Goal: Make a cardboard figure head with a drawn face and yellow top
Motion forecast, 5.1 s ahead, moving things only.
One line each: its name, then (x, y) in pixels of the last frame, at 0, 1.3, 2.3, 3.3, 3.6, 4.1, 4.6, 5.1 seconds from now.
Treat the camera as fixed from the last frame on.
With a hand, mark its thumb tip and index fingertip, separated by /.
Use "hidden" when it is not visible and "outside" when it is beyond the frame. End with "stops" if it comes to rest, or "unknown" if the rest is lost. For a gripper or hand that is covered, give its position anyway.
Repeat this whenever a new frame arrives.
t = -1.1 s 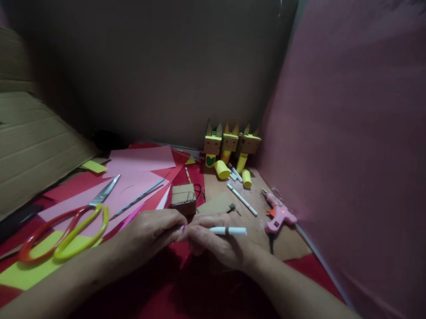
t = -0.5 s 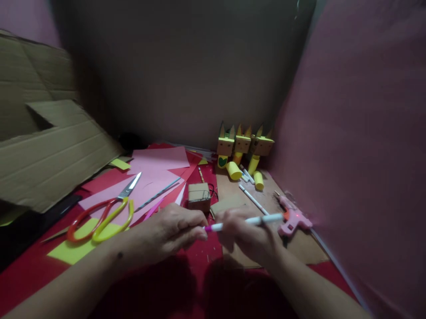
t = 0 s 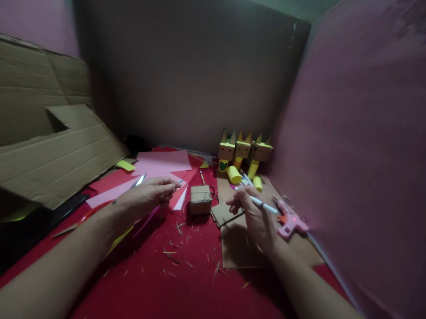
white marker with pink tip: (257, 202) (278, 194) (243, 225) stops
left hand: (181, 192)/(181, 189) (199, 204)/(205, 197) (202, 211)/(207, 204) (207, 210)/(208, 203) stops
right hand: (237, 191)/(233, 201) (254, 180)/(242, 180) (214, 212)/(219, 215) (218, 212)/(220, 215) stops

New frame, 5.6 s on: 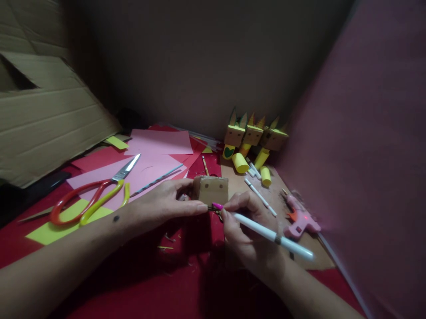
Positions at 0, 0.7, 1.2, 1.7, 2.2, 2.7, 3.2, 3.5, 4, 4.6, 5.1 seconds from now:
white marker with pink tip: (261, 229) (262, 232) (263, 233) (264, 234) (265, 234) (267, 234) (265, 237) (265, 238) (265, 235) (260, 234) (259, 234)
left hand: (213, 206)/(215, 191) (214, 206)/(214, 192) (212, 206)/(209, 197) (211, 206)/(208, 197) (210, 206)/(213, 192) (213, 208)/(216, 185) (212, 205)/(212, 190) (213, 205)/(215, 186) (213, 206)/(214, 188) (213, 207)/(216, 184) (214, 207)/(217, 184)

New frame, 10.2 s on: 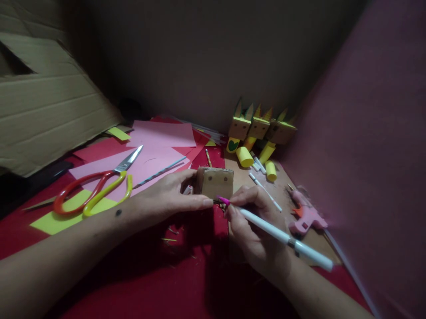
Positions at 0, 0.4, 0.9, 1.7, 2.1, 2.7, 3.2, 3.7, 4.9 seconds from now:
white marker with pink tip: (273, 230) (273, 227) (271, 229) (271, 229) (277, 226) (284, 225) (279, 223) stops
right hand: (233, 206)/(236, 210) (234, 205)/(237, 208) (233, 206)/(235, 211) (231, 207)/(234, 212) (234, 205)/(238, 210) (238, 204)/(243, 203) (235, 201)/(239, 204) (237, 200)/(238, 203) (237, 203)/(239, 209)

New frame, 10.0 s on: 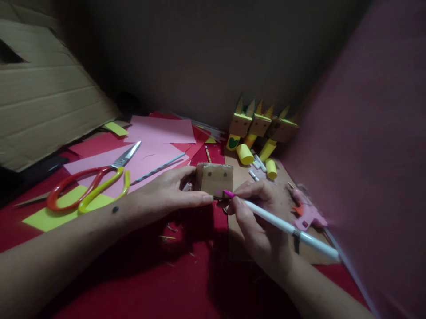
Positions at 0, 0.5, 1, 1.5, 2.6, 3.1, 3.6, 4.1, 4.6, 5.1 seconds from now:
white marker with pink tip: (279, 222) (282, 223) (285, 223) (282, 221) (276, 240) (270, 238) (267, 235) stops
left hand: (219, 197)/(222, 174) (220, 196)/(223, 174) (218, 197)/(221, 173) (219, 196)/(222, 173) (220, 198)/(221, 172) (220, 200)/(221, 174) (220, 201)/(219, 183) (220, 200)/(218, 183) (221, 200)/(219, 184) (222, 199)/(220, 181)
right hand: (237, 200)/(240, 204) (239, 197)/(243, 200) (239, 200)/(244, 201) (238, 198)/(242, 199) (231, 206)/(234, 209) (226, 207)/(231, 209) (225, 206)/(231, 209) (225, 205)/(231, 209) stops

